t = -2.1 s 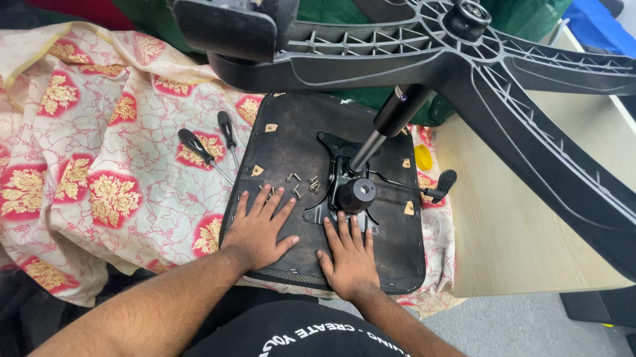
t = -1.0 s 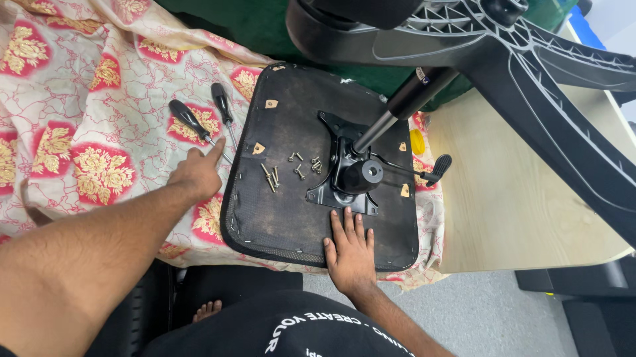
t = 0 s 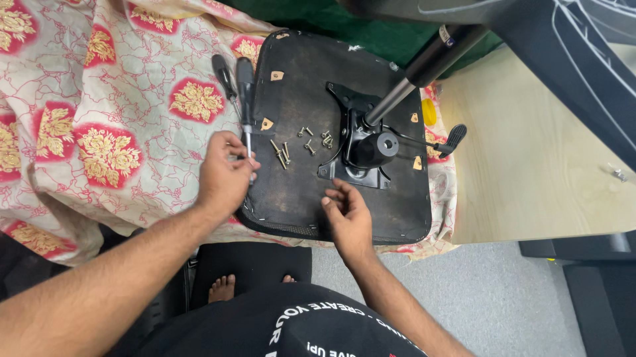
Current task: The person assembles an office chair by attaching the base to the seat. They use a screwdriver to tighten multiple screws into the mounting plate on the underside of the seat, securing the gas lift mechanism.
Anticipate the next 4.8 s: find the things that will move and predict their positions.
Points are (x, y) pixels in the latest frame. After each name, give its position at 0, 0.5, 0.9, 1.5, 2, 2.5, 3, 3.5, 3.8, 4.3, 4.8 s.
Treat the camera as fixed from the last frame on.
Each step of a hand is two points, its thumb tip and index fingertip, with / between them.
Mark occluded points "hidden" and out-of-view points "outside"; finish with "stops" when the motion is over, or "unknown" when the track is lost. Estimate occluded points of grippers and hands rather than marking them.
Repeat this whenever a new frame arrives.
large black-handled screwdriver: (246, 111) (363, 210) (419, 212) (402, 173) (399, 171) (400, 168) (400, 168) (402, 166) (402, 169) (402, 173) (415, 175)
long metal screw: (281, 161) (281, 161) hidden hidden hidden hidden (279, 166) (280, 168) (274, 175) (282, 164) (317, 165)
left hand: (248, 162)/(241, 144) (300, 220)/(297, 208) (290, 178)/(289, 146) (286, 176)/(284, 147) (285, 175)/(285, 147) (273, 177)/(283, 144) (266, 164)/(280, 156) (260, 168)/(280, 154) (259, 168)/(278, 159) (281, 157)/(290, 147) (313, 164)/(316, 159)
right hand: (324, 200)/(333, 178) (365, 199)/(369, 191) (410, 183)/(416, 186) (365, 154)/(385, 129) (358, 159)/(372, 135) (359, 157)/(372, 132) (358, 156)/(373, 133) (358, 156)/(370, 133) (357, 156)/(373, 131) (375, 153)/(393, 136) (399, 159)/(417, 144)

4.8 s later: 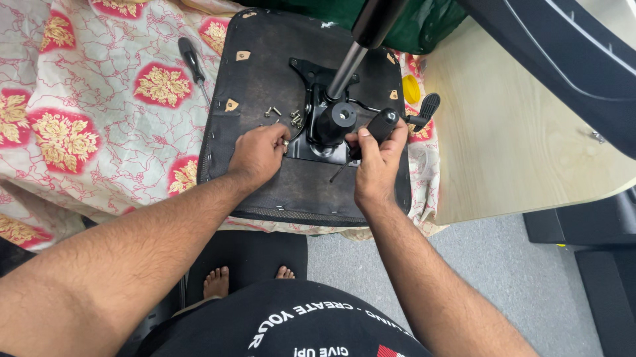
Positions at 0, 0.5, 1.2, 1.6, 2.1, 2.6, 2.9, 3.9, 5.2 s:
large black-handled screwdriver: (369, 139) (361, 140) (356, 137) (357, 136) (358, 137) (358, 135) (359, 135) (359, 137) (319, 114)
long metal screw: (285, 145) (284, 147) (283, 148) (255, 155) (244, 178) hidden hidden hidden (287, 153)
left hand: (283, 145)/(286, 140) (285, 147)/(286, 144) (288, 150)/(288, 145) (260, 126)/(260, 117) (256, 123)/(243, 101) (283, 186)/(272, 138) (286, 167)/(281, 119) (287, 152)/(288, 148) (285, 156)/(286, 150)
right hand: (363, 131)/(381, 115) (355, 133)/(377, 114) (348, 135)/(378, 104) (349, 133)/(378, 104) (349, 135)/(380, 106) (349, 134)/(377, 104) (350, 133)/(379, 104) (350, 134)/(379, 105) (315, 118)/(341, 77)

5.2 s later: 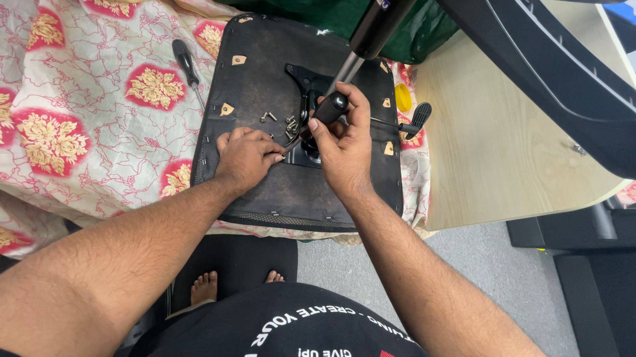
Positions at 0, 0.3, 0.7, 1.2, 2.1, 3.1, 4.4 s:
large black-handled screwdriver: (318, 119) (314, 118) (312, 118) (309, 122) (308, 116) stops
right hand: (314, 122)/(340, 84) (306, 124)/(330, 87) (303, 117)/(328, 92) (311, 120)/(309, 82) (306, 104)/(304, 89) (291, 107)/(302, 96) (292, 94)/(295, 90)

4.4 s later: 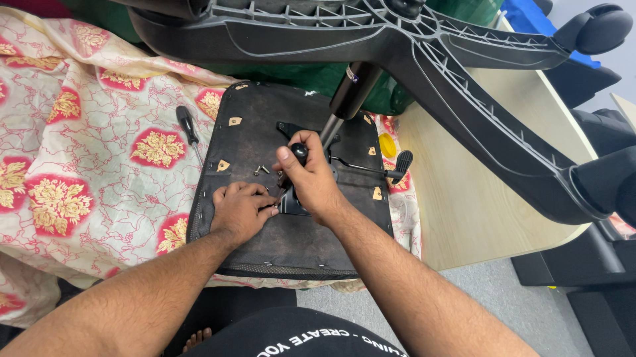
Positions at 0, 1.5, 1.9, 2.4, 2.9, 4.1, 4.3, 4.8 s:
right hand: (281, 150)/(285, 145) (284, 151)/(283, 146) (290, 154)/(279, 145) (292, 156)/(275, 146) (295, 156)/(281, 144) (297, 156)/(282, 147) (294, 159)/(288, 151) (301, 157)/(283, 149)

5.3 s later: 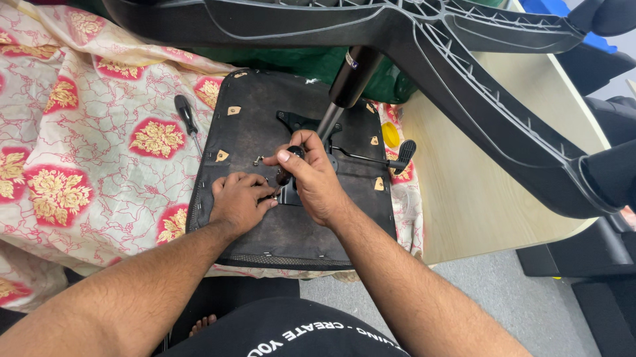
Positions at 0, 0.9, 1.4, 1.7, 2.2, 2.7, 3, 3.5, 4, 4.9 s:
large black-handled screwdriver: (288, 168) (300, 172) (309, 172) (304, 168) (292, 167) (295, 170) (292, 173) (290, 171) (288, 170) (286, 175)
right hand: (283, 153)/(286, 142) (295, 161)/(297, 153) (319, 163)/(302, 159) (311, 165)/(305, 160) (310, 155)/(292, 150) (304, 159)/(291, 152) (304, 159)/(291, 156) (297, 149)/(278, 150) (298, 150)/(279, 148) (283, 161)/(275, 157)

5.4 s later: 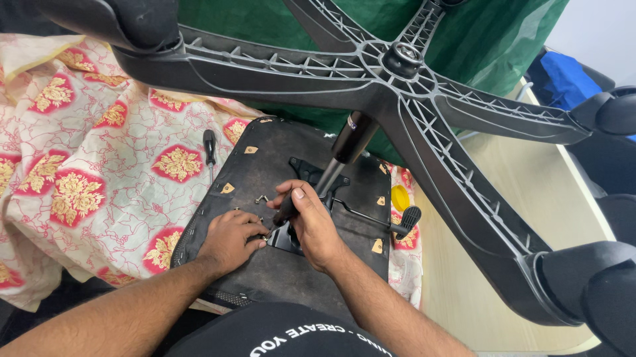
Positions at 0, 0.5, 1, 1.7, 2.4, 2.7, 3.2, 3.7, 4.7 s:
right hand: (298, 190)/(280, 191) (291, 201)/(291, 197) (290, 213)/(283, 201) (294, 209)/(278, 200) (292, 203)/(278, 196) (276, 208)/(276, 206) (288, 202)/(277, 199) (305, 201)/(283, 195) (277, 214)/(275, 206)

